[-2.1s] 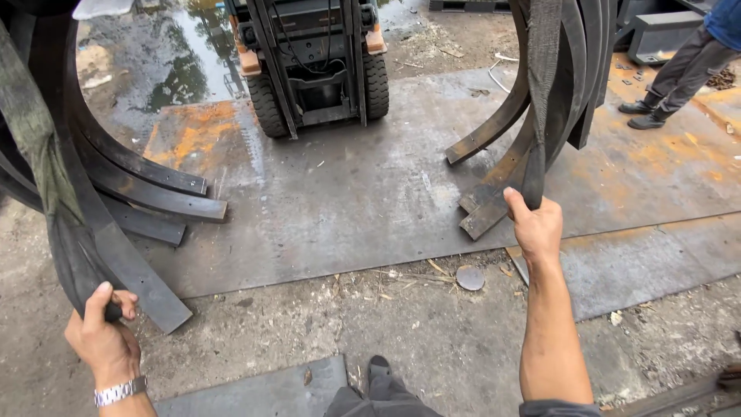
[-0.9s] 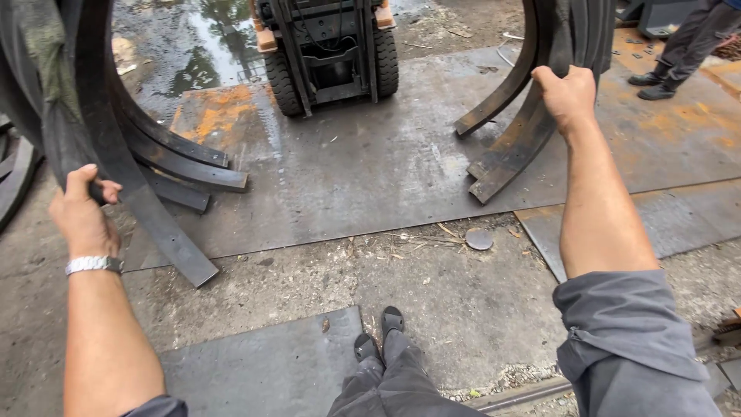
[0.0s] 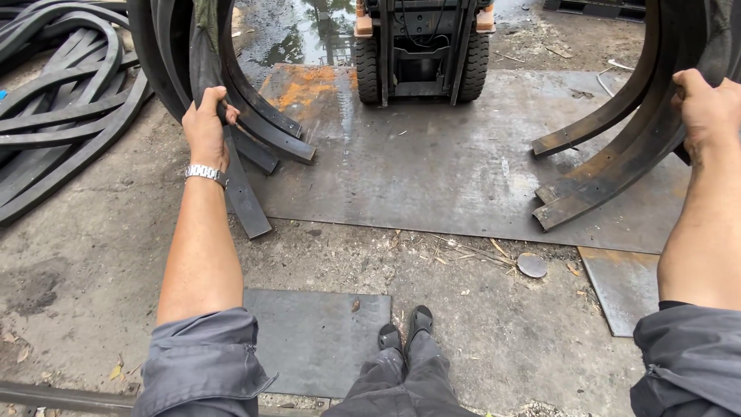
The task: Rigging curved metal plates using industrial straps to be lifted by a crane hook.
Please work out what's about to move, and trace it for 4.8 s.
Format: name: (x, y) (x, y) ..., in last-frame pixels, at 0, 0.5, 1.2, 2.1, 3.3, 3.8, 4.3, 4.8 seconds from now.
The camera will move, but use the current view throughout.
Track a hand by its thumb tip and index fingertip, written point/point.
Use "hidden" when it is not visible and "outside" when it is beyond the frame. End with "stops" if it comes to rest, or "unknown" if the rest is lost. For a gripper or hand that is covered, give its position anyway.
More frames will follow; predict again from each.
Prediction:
green lifting strap with dark loop: (206, 41) (203, 49) (202, 49) (197, 25) (209, 45) (213, 57) (210, 46) (262, 15)
dark gray lifting strap: (718, 44) (690, 40) (694, 38) (707, 52) hidden hidden (682, 36) (594, 35)
left hand: (218, 86)/(221, 100) (217, 84)/(220, 98) (217, 80)/(219, 95) (202, 89)/(205, 89) (222, 80)/(226, 92) (233, 86)/(236, 98) (228, 83)/(231, 95) (295, 82)/(298, 91)
right hand: (683, 80)/(685, 90) (687, 79)/(683, 94) (689, 77)/(683, 91) (669, 65)/(667, 81) unknown

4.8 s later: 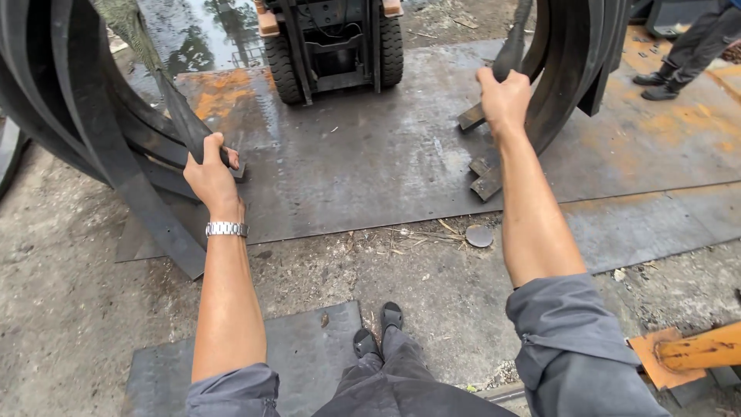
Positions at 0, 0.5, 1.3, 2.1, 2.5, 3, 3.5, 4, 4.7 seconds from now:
green lifting strap with dark loop: (156, 70) (244, 29) (201, 80) (88, 6) (226, 53) (302, 43) (83, 124) (270, 35) (283, 31)
dark gray lifting strap: (515, 37) (438, 36) (507, 42) (487, 21) (480, 13) (439, 22) (566, 105) (500, 34) (442, 13)
left hand: (216, 136)/(222, 145) (326, 110)/(331, 120) (312, 188)/(297, 194) (176, 40)/(173, 59) (270, 143)/(259, 146) (372, 122)/(361, 124) (200, 175)/(191, 194) (357, 97)/(347, 109) (320, 116)/(311, 120)
right hand: (483, 70)/(484, 87) (393, 101)/(404, 117) (448, 158)/(462, 167) (536, 29)/(544, 18) (463, 129)/(477, 114) (423, 127)/(429, 118) (517, 146)/(526, 147) (448, 127)/(451, 123) (436, 115)/(446, 84)

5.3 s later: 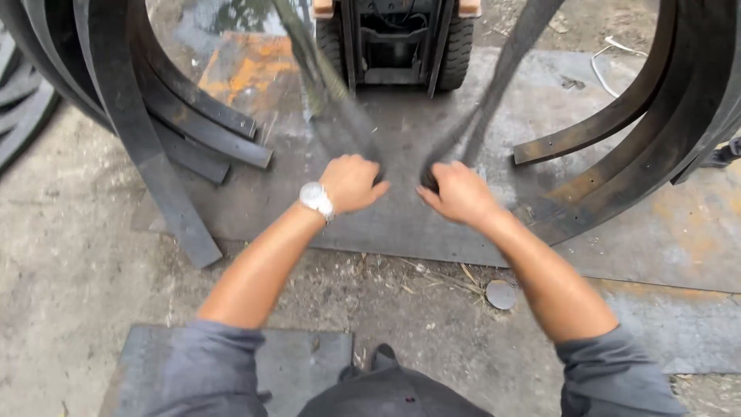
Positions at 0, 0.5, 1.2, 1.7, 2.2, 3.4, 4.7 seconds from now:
green lifting strap with dark loop: (322, 75) (18, 206) (138, 149) (324, 85) (273, 72) (284, 89) (267, 86)
dark gray lifting strap: (500, 79) (643, 270) (667, 263) (491, 96) (546, 89) (520, 97) (507, 101)
left hand: (387, 184)/(367, 182) (145, 263)/(140, 286) (162, 259)/(173, 263) (364, 186)/(349, 190) (321, 208)/(311, 207) (338, 206)/(327, 199) (300, 210)/(291, 203)
right hand: (421, 190)/(438, 181) (594, 299)/(600, 302) (586, 291)/(597, 285) (432, 225)/(449, 193) (470, 237)/(489, 214) (438, 222)/(458, 200) (424, 220)/(446, 201)

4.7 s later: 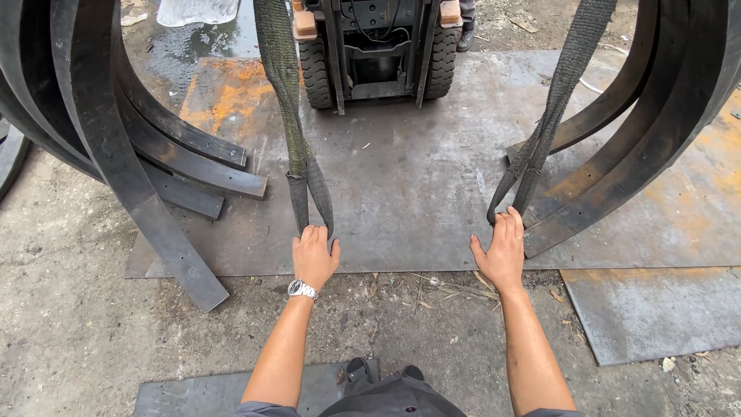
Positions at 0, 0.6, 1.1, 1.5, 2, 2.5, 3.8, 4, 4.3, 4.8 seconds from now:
green lifting strap with dark loop: (289, 114) (294, 111) (292, 111) (292, 116) (290, 116) (321, 116) (322, 116) (236, 123) (268, 120) (283, 120)
dark gray lifting strap: (556, 107) (557, 92) (553, 94) (551, 94) (553, 94) (534, 97) (531, 102) (598, 105) (563, 103) (562, 97)
left hand: (337, 241)/(327, 234) (347, 238)/(336, 233) (352, 234)/(340, 233) (352, 232)/(342, 235) (345, 236)/(334, 235) (399, 231)/(391, 225) (391, 229)/(377, 215) (267, 240)/(246, 225) (311, 240)/(291, 221) (329, 235)/(310, 213)
right hand: (474, 237)/(496, 215) (474, 237)/(497, 214) (476, 236)/(498, 215) (475, 237)/(497, 214) (475, 238)/(497, 214) (445, 245)/(467, 209) (456, 234)/(482, 204) (556, 238)/(575, 216) (491, 240)/(514, 215) (491, 227)/(516, 205)

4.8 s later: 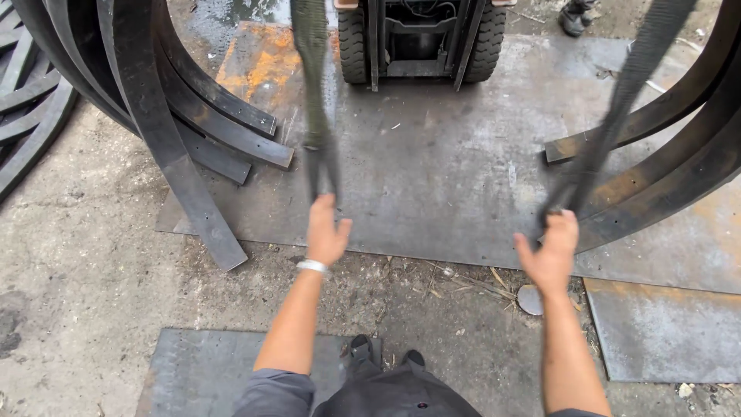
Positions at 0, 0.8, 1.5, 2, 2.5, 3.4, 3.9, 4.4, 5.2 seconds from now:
green lifting strap with dark loop: (315, 98) (369, 103) (392, 101) (279, 92) (408, 97) (408, 91) (269, 98) (395, 95) (353, 96)
dark gray lifting strap: (619, 104) (553, 111) (528, 107) (647, 126) (538, 110) (548, 105) (624, 127) (550, 109) (583, 117)
left hand: (347, 221)/(331, 196) (408, 209)/(402, 195) (420, 201)/(419, 187) (284, 202)/(278, 190) (448, 185)/(450, 175) (451, 197)/(450, 186) (275, 207)/(270, 199) (443, 199)/(438, 188) (400, 219)/(385, 204)
right hand: (516, 235)/(547, 216) (467, 211)/(490, 193) (444, 204)/(467, 175) (562, 244)/(593, 220) (456, 209)/(480, 180) (455, 222)/(481, 184) (553, 256)/(577, 228) (463, 229)/(486, 194) (485, 237)/(512, 209)

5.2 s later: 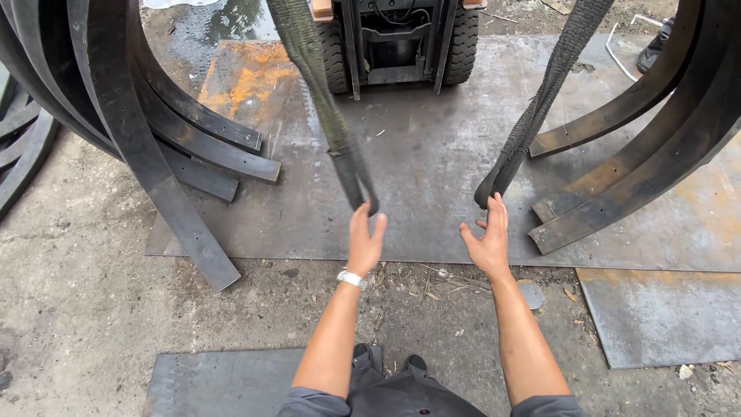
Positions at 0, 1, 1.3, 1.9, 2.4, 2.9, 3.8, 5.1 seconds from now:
green lifting strap with dark loop: (322, 98) (316, 105) (303, 104) (321, 103) (368, 96) (383, 85) (342, 68) outside
dark gray lifting strap: (544, 98) (553, 102) (565, 104) (555, 104) (532, 98) (555, 91) (533, 92) outside
left hand: (380, 215)/(365, 202) (367, 218)/(352, 204) (352, 219)/(337, 206) (372, 219)/(358, 206) (454, 227)/(447, 198) (465, 223)/(465, 177) (445, 217)/(442, 184) (485, 44)/outside
right hand: (464, 225)/(488, 194) (481, 225)/(503, 196) (496, 227)/(517, 197) (483, 227)/(503, 198) (464, 220)/(474, 191) (492, 208)/(514, 177) (458, 209)/(488, 178) outside

